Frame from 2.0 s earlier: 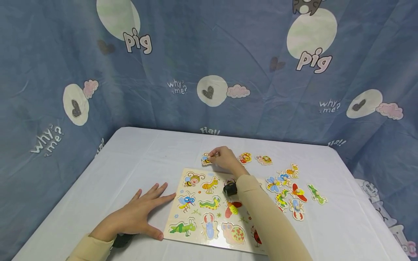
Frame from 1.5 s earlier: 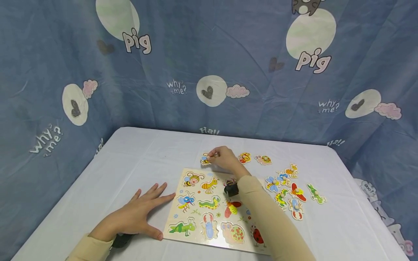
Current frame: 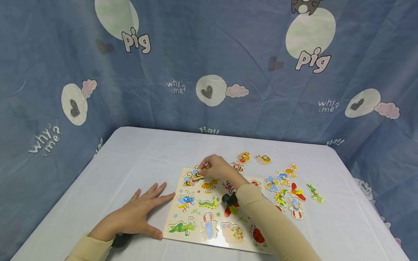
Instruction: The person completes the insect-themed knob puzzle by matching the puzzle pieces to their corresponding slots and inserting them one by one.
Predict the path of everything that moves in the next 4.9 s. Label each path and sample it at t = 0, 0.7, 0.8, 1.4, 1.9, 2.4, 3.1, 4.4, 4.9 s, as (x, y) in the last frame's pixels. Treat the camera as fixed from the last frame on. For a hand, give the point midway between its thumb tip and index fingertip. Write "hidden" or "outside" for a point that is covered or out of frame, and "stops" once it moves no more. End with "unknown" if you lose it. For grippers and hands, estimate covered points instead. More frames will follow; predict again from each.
bee puzzle piece: (199, 173) (192, 177) stops
right hand: (194, 171) (188, 176) (187, 177) (186, 178) (185, 179) (185, 179) (197, 172) (262, 158) (276, 161)

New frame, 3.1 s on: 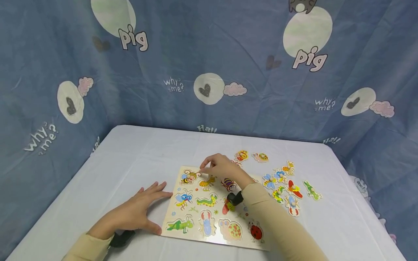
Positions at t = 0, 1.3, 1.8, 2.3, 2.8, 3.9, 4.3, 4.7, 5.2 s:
orange ant puzzle piece: (288, 168) (288, 168) (288, 168) (288, 168) (287, 169) (288, 168) (286, 166) (281, 164) (274, 161)
right hand: (195, 170) (259, 156) (274, 159) (280, 167) (280, 168) (282, 166) (280, 164) (274, 162) (267, 159)

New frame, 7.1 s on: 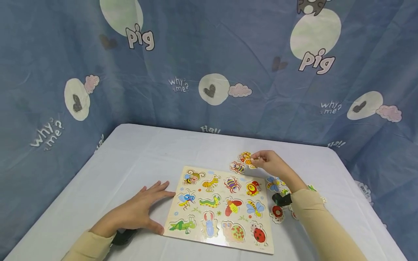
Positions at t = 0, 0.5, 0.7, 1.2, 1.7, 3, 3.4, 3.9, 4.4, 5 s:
orange ant puzzle piece: (250, 162) (241, 165) (237, 167) (229, 170) (221, 174) (210, 184) stops
right hand: (244, 160) (235, 163) (231, 165) (223, 168) (215, 172) (203, 183) (203, 184) (203, 183) (216, 170) (232, 167)

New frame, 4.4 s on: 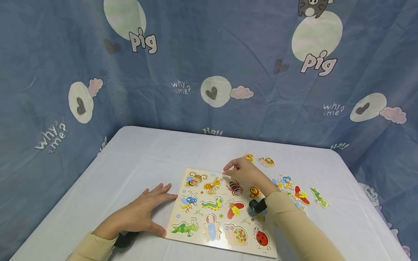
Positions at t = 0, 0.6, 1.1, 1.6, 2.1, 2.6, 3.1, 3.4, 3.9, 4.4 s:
striped spider puzzle piece: (239, 169) (239, 170) (239, 169) (233, 167) (228, 165) (228, 165) (228, 163) (230, 166) (232, 174) (232, 184)
right hand: (218, 172) (234, 169) (233, 171) (228, 169) (224, 166) (223, 168) (224, 166) (226, 167) (228, 174) (229, 185)

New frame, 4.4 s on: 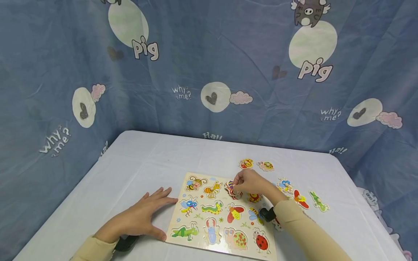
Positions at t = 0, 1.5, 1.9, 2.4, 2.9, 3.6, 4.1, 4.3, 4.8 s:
right hand: (229, 188) (231, 192) (230, 193) (229, 191) (231, 185) (242, 168) (243, 161) (242, 162) (238, 163)

